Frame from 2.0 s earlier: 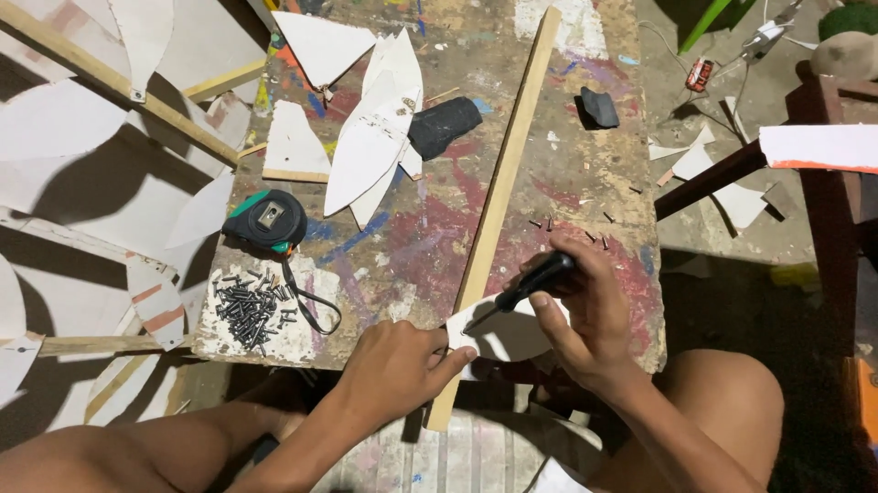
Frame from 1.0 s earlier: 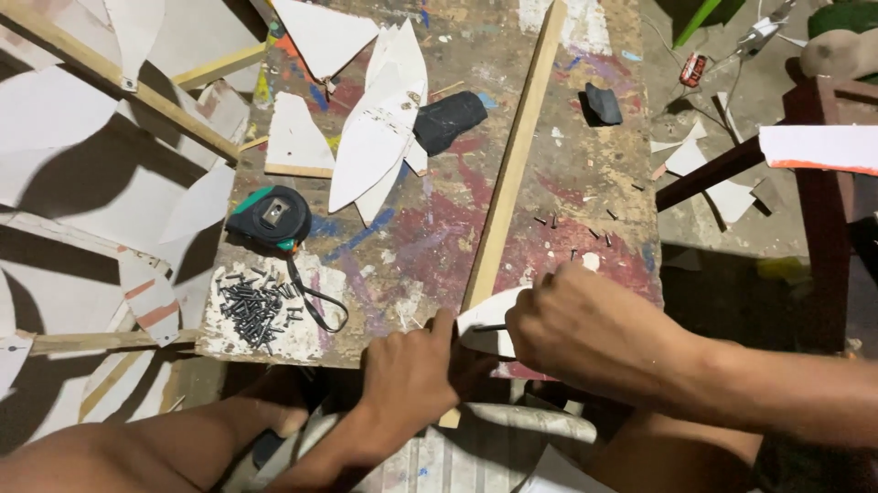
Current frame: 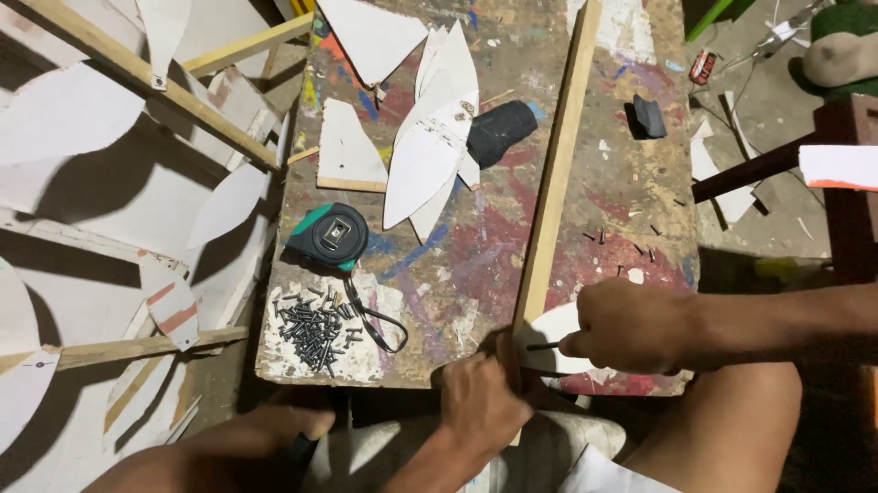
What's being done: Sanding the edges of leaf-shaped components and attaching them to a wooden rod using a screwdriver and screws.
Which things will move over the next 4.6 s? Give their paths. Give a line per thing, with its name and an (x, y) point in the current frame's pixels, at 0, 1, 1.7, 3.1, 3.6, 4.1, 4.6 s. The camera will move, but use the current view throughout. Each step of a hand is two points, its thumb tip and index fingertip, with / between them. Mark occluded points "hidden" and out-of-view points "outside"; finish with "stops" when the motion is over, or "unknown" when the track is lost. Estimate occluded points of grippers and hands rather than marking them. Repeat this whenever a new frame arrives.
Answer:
black-handled screwdriver: (554, 345) (648, 329) (710, 268) (663, 287) (657, 279) (662, 282) (663, 285)
wooden rod: (550, 212) (546, 233) (554, 214) (564, 275) stops
white leaf cutout with orange-striped back: (560, 337) (576, 344) (592, 340) (602, 382) stops
white leaf cutout with scuff marks: (431, 140) (431, 140) (431, 140) (431, 140) (439, 135) (498, 240) (490, 226)
left hand: (515, 390)/(507, 390) (542, 388)/(502, 356) (529, 391)/(533, 350) (527, 384)/(518, 388) (441, 206)/(394, 185) (461, 254)/(444, 216) (451, 257)/(448, 245)
right hand: (563, 346)/(612, 358) (680, 327)/(678, 332) (725, 275)/(723, 282) (661, 303)/(663, 297) (656, 299)/(662, 290) (656, 301)/(662, 290) (662, 306)/(671, 287)

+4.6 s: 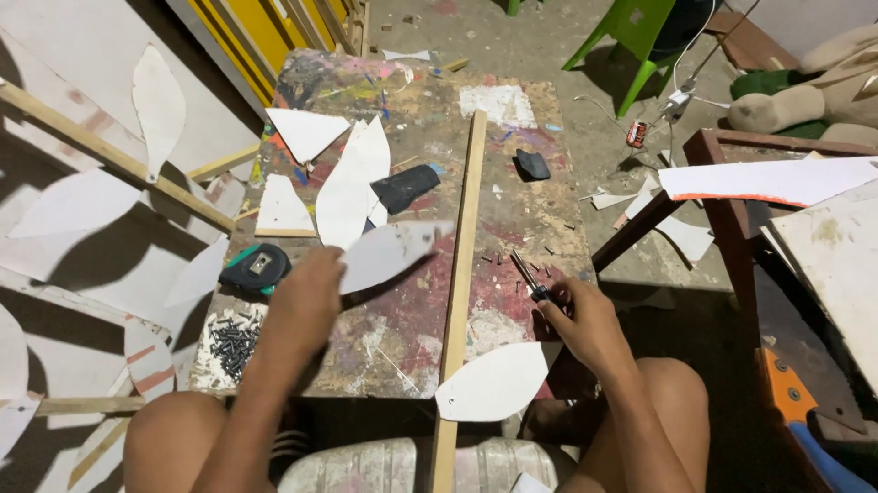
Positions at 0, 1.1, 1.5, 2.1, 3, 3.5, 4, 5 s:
white leaf cutout with orange-striped back: (495, 382) (481, 394) (486, 397) stops
white leaf cutout with scuff marks: (387, 255) (406, 315) (401, 357) (398, 363) (396, 366) (397, 365) (399, 364) (401, 359)
left hand: (343, 276)/(346, 269) (380, 319)/(373, 287) (395, 372)/(391, 360) (397, 379)/(391, 375) (395, 378)/(385, 405) (393, 378)/(386, 399) (393, 374)/(391, 392) (395, 370)/(387, 387)
right hand: (538, 306)/(551, 293) (444, 318)/(465, 294) (452, 309)/(463, 296) (448, 315)/(466, 302) (448, 318)/(468, 307) (447, 318)/(471, 305) stops

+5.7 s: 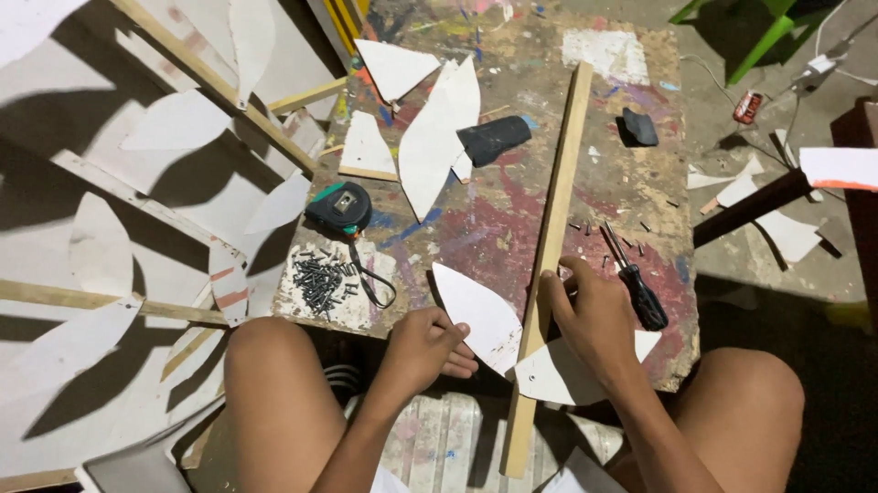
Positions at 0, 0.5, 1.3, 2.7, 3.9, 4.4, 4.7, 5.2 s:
wooden rod with several white leaves attached: (121, 304) (121, 304) (121, 304) (30, 291) outside outside outside outside
left hand: (466, 325)/(464, 337) (465, 325)/(462, 336) (468, 329)/(463, 338) outside outside outside outside outside
right hand: (543, 276)/(558, 264) (548, 279)/(562, 263) (538, 282)/(559, 258) (544, 283)/(556, 266) (546, 292)/(559, 272) stops

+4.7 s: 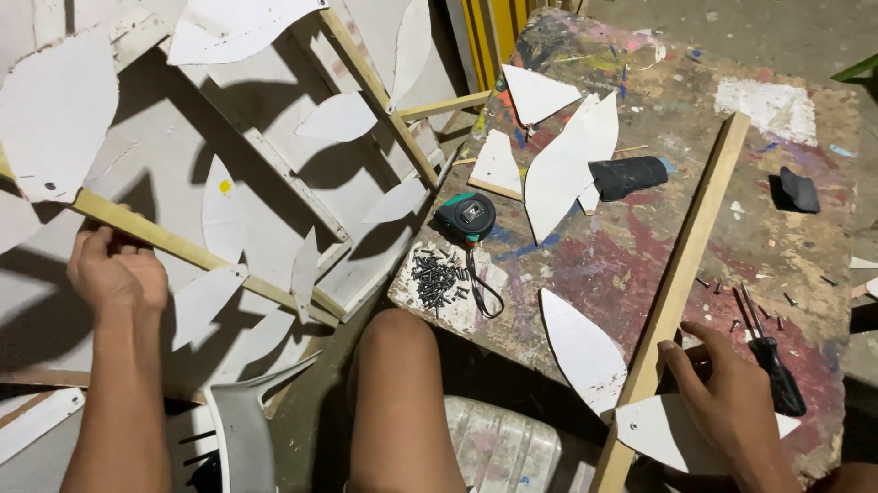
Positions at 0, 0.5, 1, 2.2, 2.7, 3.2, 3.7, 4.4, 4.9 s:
white leaf cutout with orange-striped back: (672, 433) (669, 430) (671, 431) (683, 432) (681, 434) (679, 434) (683, 433) (680, 431) (694, 430)
white leaf cutout with scuff marks: (583, 351) (583, 351) (583, 351) (592, 359) (600, 358) (600, 362) (600, 357) (598, 357) (589, 351)
wooden rod with several white leaves attached: (178, 246) (186, 257) (191, 253) (292, 297) stops
left hand: (116, 237)/(107, 224) (144, 246)/(140, 245) (153, 244)/(148, 238) (579, 342)/(584, 312) (609, 363)/(615, 349) (605, 356)/(611, 347) (602, 354)/(613, 341) (587, 358)/(589, 345) (536, 318)/(548, 297)
right hand: (667, 345)/(681, 326) (665, 344)/(676, 330) (664, 343)/(676, 329) (703, 346)/(705, 330) (677, 347)/(681, 330) (670, 347)/(679, 327) (670, 338)/(681, 325) (669, 345)/(680, 325) (704, 343)/(693, 317)

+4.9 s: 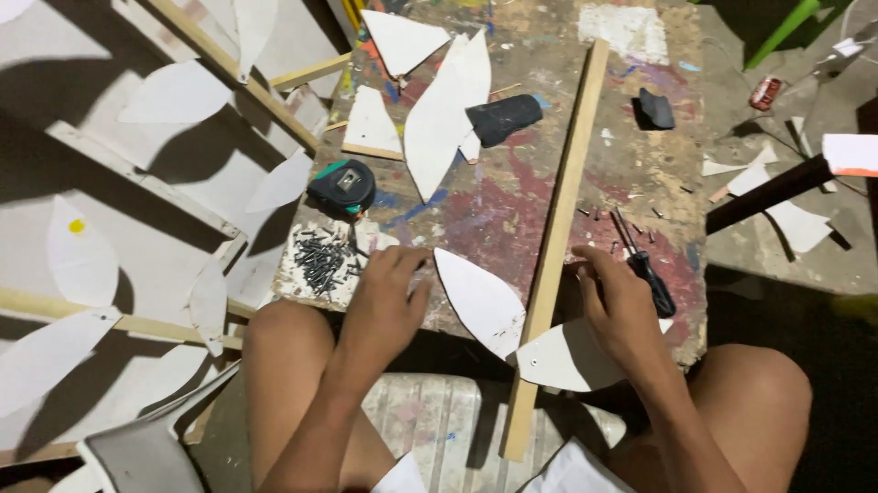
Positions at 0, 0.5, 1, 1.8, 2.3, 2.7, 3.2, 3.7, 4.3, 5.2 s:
wooden rod: (554, 249) (554, 249) (554, 249) (557, 251) (557, 251) (557, 251) (552, 252) (547, 185) (572, 231) (554, 235)
white leaf cutout with orange-striped back: (579, 356) (579, 356) (579, 356) (589, 352) (589, 353) (587, 353) (582, 352) (514, 317) (448, 256) (452, 280)
white leaf cutout with scuff marks: (480, 303) (480, 303) (480, 303) (480, 302) (478, 303) (478, 302) (473, 291) (455, 228) (544, 338) (554, 347)
left hand: (424, 281)/(431, 258) (418, 274)/(423, 252) (477, 357)/(468, 369) (541, 385)/(528, 378) (541, 382)/(504, 368) (541, 381)/(506, 376) (533, 379)/(502, 371) (475, 345)/(443, 342) (456, 314)/(457, 329) (454, 379)/(476, 337)
right hand: (582, 272)/(572, 249) (690, 252)/(673, 227) (700, 247)/(686, 228) (684, 240)/(678, 228) (658, 245)/(651, 234) (667, 244)/(658, 233) (672, 242)/(664, 233) (606, 265)/(594, 248) (611, 234)/(584, 237) (689, 237)/(679, 234)

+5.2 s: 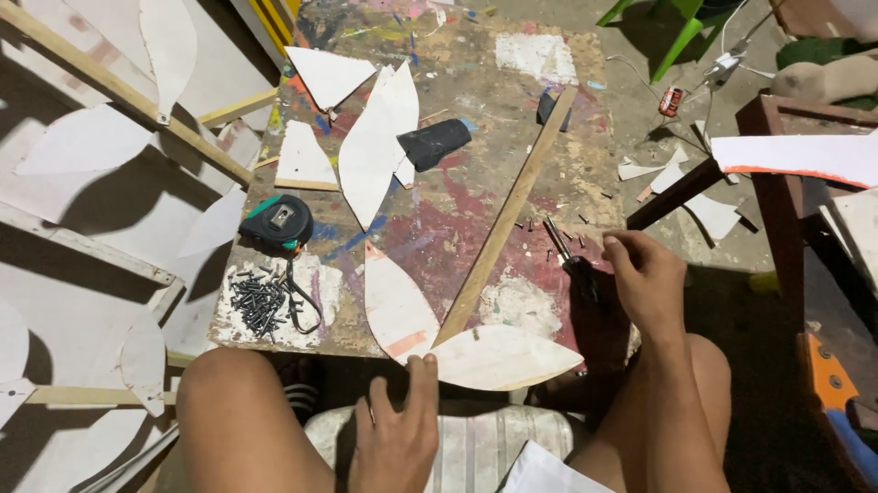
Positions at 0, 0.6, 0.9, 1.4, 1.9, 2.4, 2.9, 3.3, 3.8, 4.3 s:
stack of white boards: (856, 240) (856, 240) (856, 240) (856, 240) (856, 240) (856, 240) outside outside outside outside
left hand: (408, 404)/(425, 358) (402, 401)/(427, 358) (397, 416)/(428, 359) (395, 420)/(431, 357) (396, 417)/(430, 359) (397, 426)/(429, 361) (398, 422)/(428, 359) (398, 425)/(426, 360) (401, 420)/(430, 356) (395, 427)/(423, 363)
right hand: (608, 240)/(601, 238) (552, 257)/(544, 250) (546, 265)/(545, 255) (522, 276)/(522, 264) (674, 302)/(678, 289) (872, 359)/outside outside (386, 422)/(391, 403) (573, 416)/(575, 398) (713, 378)/(703, 352)

